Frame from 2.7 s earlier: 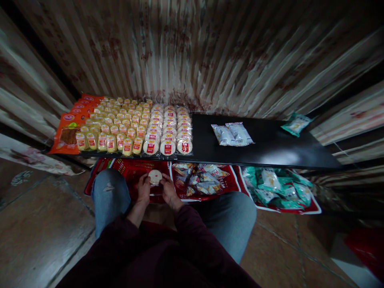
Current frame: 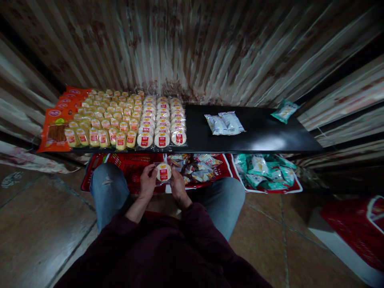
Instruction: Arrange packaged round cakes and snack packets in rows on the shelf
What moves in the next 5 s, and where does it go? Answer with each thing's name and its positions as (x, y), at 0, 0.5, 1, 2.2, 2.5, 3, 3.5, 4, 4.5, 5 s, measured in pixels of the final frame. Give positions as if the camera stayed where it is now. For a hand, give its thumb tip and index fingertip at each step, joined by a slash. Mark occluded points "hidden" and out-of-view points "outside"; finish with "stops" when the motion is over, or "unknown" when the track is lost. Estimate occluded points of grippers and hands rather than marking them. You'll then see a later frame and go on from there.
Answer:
wrapped round white cake with red label: (163, 172) (168, 167) (174, 163) (174, 159) (177, 158) (178, 158) (177, 157) (172, 158) (164, 163) (170, 160)
left hand: (157, 168)/(155, 166) (161, 162)/(160, 160) (169, 164)/(166, 161) (167, 160)/(164, 156) (169, 160)/(167, 158) (171, 161)/(169, 159) (173, 164)/(170, 159) (172, 167)/(170, 157) (161, 159)/(166, 157) (173, 165)/(174, 156)
right hand: (173, 167)/(168, 167) (178, 165)/(173, 164) (184, 161)/(180, 162) (181, 161)/(180, 157) (184, 160)/(181, 156) (184, 162)/(182, 158) (184, 162)/(182, 156) (174, 167)/(174, 157) (174, 171)/(170, 162) (171, 172)/(175, 159)

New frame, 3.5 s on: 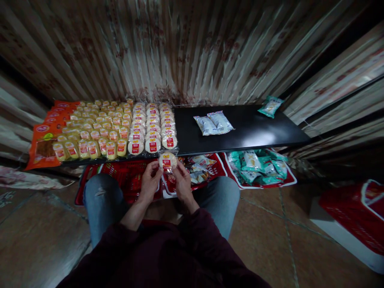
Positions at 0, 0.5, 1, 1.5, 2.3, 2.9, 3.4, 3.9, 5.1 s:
wrapped round white cake with red label: (167, 162) (162, 163) (154, 168) (160, 165) (171, 156) (170, 155) (157, 152) (153, 150) (154, 145)
left hand: (163, 168)/(160, 164) (161, 172)/(160, 162) (150, 165)/(156, 162) (162, 170)/(164, 161) (166, 166)/(165, 158) (165, 167)/(167, 159) (155, 164)/(154, 153) (151, 164)/(154, 153) (157, 156)/(158, 147)
right hand: (174, 166)/(172, 160) (164, 172)/(163, 162) (164, 176)/(159, 168) (162, 178)/(165, 164) (180, 159)/(179, 149) (175, 159)/(178, 148) (162, 155)/(165, 143) (160, 153)/(162, 144) (169, 149)/(166, 142)

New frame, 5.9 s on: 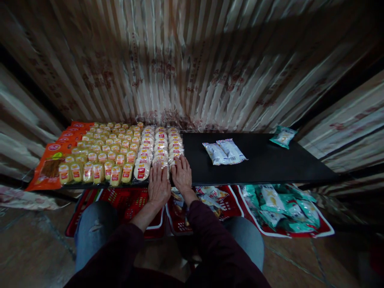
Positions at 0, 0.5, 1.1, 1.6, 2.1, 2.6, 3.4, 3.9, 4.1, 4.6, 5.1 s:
left hand: (167, 181)/(167, 167) (168, 180)/(168, 166) (167, 178)/(167, 164) (167, 175)/(168, 162) (167, 174)/(166, 159) (169, 171)/(167, 159) (169, 171)/(167, 159) (172, 174)/(171, 161) (172, 173)/(171, 160) (171, 184)/(174, 172) (168, 226)/(176, 215)
right hand: (175, 167)/(175, 158) (175, 167)/(175, 158) (174, 167)/(175, 158) (174, 167)/(175, 158) (174, 167)/(175, 158) (174, 167)/(175, 158) (174, 167)/(176, 158) (180, 155)/(182, 149) (179, 154)/(179, 148) (186, 168)/(186, 159) (180, 201)/(177, 190)

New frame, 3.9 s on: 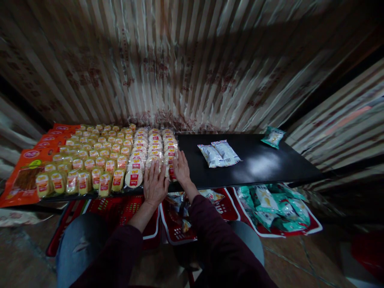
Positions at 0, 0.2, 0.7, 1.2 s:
left hand: (167, 179)/(166, 165) (167, 178)/(166, 164) (167, 191)/(169, 177) (164, 237)/(172, 224)
right hand: (175, 159)/(177, 151) (174, 157)/(174, 151) (182, 172)/(181, 163) (176, 209)/(173, 197)

